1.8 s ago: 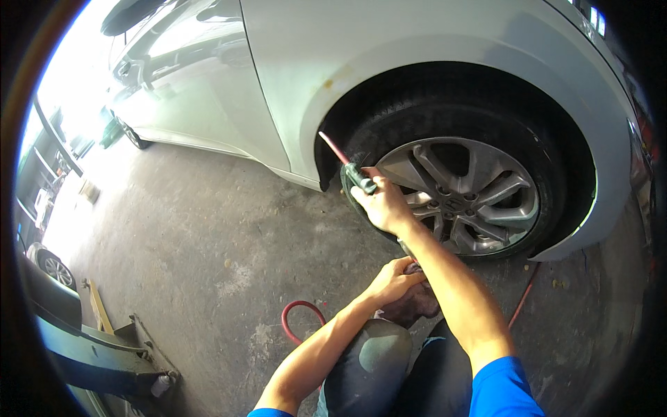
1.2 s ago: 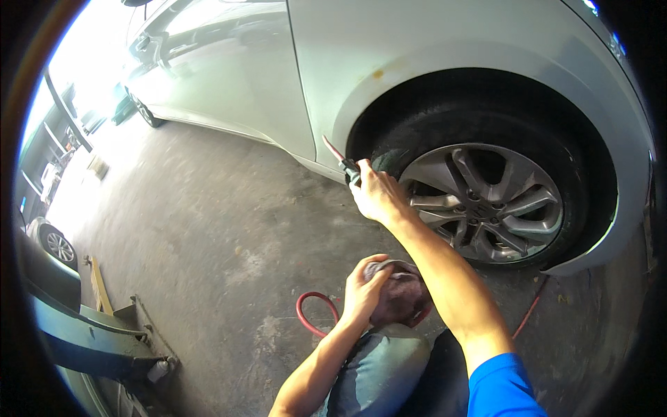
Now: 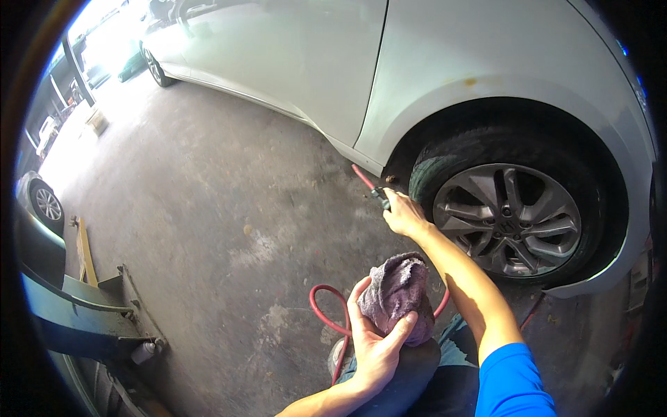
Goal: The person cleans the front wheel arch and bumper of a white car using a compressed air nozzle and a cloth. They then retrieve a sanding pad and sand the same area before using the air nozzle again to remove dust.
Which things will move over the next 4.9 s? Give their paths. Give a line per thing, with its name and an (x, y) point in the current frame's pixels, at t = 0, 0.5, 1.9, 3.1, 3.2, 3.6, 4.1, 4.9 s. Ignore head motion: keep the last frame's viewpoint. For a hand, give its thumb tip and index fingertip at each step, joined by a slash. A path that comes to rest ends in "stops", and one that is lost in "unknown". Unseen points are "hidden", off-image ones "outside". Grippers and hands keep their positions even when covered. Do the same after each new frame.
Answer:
air blow gun with red nozzle and hose: (379, 195) (398, 190) (384, 141) (377, 54) (374, 47) (338, 72) (311, 55) (389, 101)
purple cloth: (398, 297) (400, 294) (402, 290) (401, 282) (400, 280) (396, 279) (395, 276) (404, 286)
left hand: (414, 314)/(366, 276) (416, 309)/(369, 274) (420, 306)/(376, 272) (418, 298)/(376, 266) (417, 297)/(375, 265) (414, 297)/(375, 268) (416, 300)/(376, 269) (423, 303)/(382, 269)
right hand: (387, 208)/(386, 192) (398, 196)/(403, 178) (382, 152)/(387, 137) (366, 65)/(373, 56) (362, 59)/(369, 49) (330, 82)/(336, 71) (304, 66)/(312, 55) (382, 112)/(388, 101)

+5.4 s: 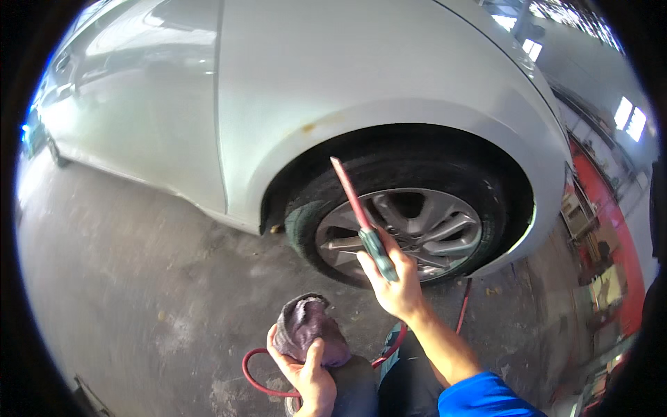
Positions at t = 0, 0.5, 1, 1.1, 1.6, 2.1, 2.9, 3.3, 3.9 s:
air blow gun with red nozzle and hose: (375, 250) (514, 277) (497, 275) (500, 273) (506, 265) (515, 259) (514, 285) (520, 289) (572, 260)
purple cloth: (310, 329) (359, 322) (405, 300) (403, 307) (411, 312) (419, 310) (414, 307) (406, 309) (404, 313)
left hand: (316, 343)/(270, 324) (352, 327)/(327, 299) (404, 298)/(373, 273) (402, 303)/(372, 280) (415, 311)/(385, 288) (430, 313)/(397, 288) (419, 310)/(389, 288) (406, 307)/(377, 286) (403, 305)/(383, 285)
right hand: (363, 254)/(371, 225) (503, 275)/(503, 267) (492, 270)/(497, 268) (494, 267)/(502, 264) (497, 260)/(507, 258) (505, 254)/(512, 256) (501, 280)/(502, 282) (512, 285)/(509, 286) (564, 261)/(560, 256)

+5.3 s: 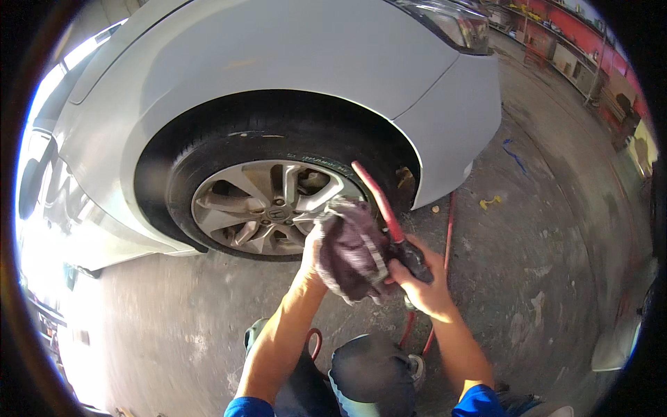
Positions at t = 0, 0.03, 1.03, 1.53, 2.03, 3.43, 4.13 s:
air blow gun with red nozzle and hose: (410, 256) (411, 257) (468, 282) (457, 283) (456, 284) (454, 288) (437, 228)
purple cloth: (351, 251) (360, 248) (318, 240) (335, 88) (344, 62) (385, 120) (285, 240)
left hand: (324, 216)/(349, 205) (332, 216)/(354, 206) (256, 226)/(286, 206) (334, 113)/(347, 73) (347, 84)/(363, 48) (408, 116)/(419, 104) (290, 252)/(290, 221)
right hand: (388, 265)/(386, 240) (385, 264)/(385, 239) (450, 284)/(451, 259) (440, 283)/(440, 264) (438, 284)/(437, 269) (439, 289)/(439, 271) (417, 235)/(424, 214)

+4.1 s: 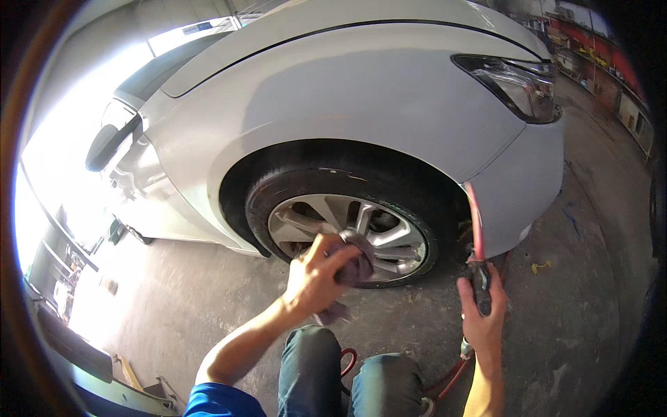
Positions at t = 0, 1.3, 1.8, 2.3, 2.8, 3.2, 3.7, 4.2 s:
air blow gun with red nozzle and hose: (479, 281) (482, 233) (446, 223) (519, 208) (470, 223) (499, 270) (514, 250) (528, 227)
purple cloth: (347, 266) (337, 294) (342, 296) (340, 295) stops
left hand: (349, 277)/(355, 251) (337, 302)/(337, 280) (344, 304)/(342, 281) (340, 303)/(340, 280) (336, 301)/(336, 280) stops
right hand: (461, 284)/(471, 267) (456, 255)/(464, 240) (427, 232)/(442, 211) (501, 212)/(507, 206) (461, 235)/(467, 220) (485, 276)/(491, 261) (501, 255)/(506, 247) (513, 233)/(516, 227)

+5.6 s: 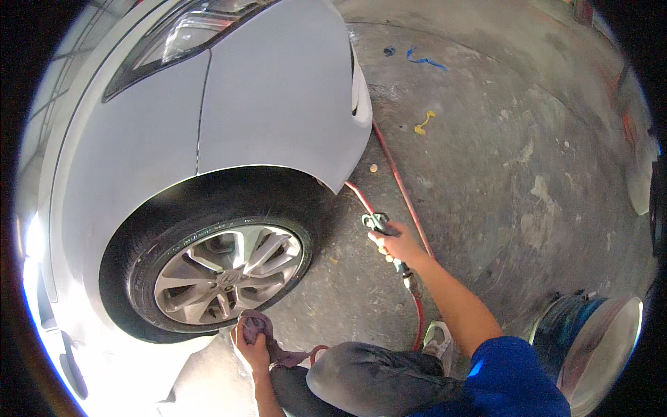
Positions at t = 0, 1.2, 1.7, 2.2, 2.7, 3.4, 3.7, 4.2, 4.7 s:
air blow gun with red nozzle and hose: (379, 224) (295, 290) (202, 343) (108, 378) (89, 228) (182, 89) (339, 55) (371, 50) outside
purple cloth: (261, 334) (226, 367) outside outside outside outside outside (201, 392) hidden
left hand: (260, 336)/(244, 318) (232, 379)/(221, 351) outside outside outside outside outside outside/(223, 347) unknown
right hand: (369, 233)/(375, 234) (283, 305)/(283, 289) (196, 350)/(200, 330) (105, 382)/(111, 366) (76, 251)/(102, 247) (153, 71)/(199, 114) (294, 55)/(320, 83) (336, 41)/(352, 73) outside

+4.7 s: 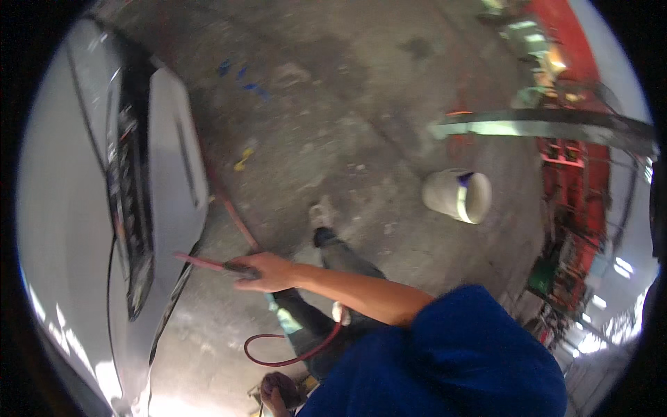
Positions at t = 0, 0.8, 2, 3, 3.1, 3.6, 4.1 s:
air blow gun with red nozzle and hose: (240, 270) (301, 338) outside hidden hidden hidden hidden
purple cloth: (281, 389) (430, 272) hidden hidden hidden hidden hidden
left hand: (276, 388)/(270, 377) (432, 277)/(429, 282) (397, 178)/(391, 182) outside outside unknown
right hand: (237, 290)/(227, 268) (307, 349)/(286, 343) outside unknown

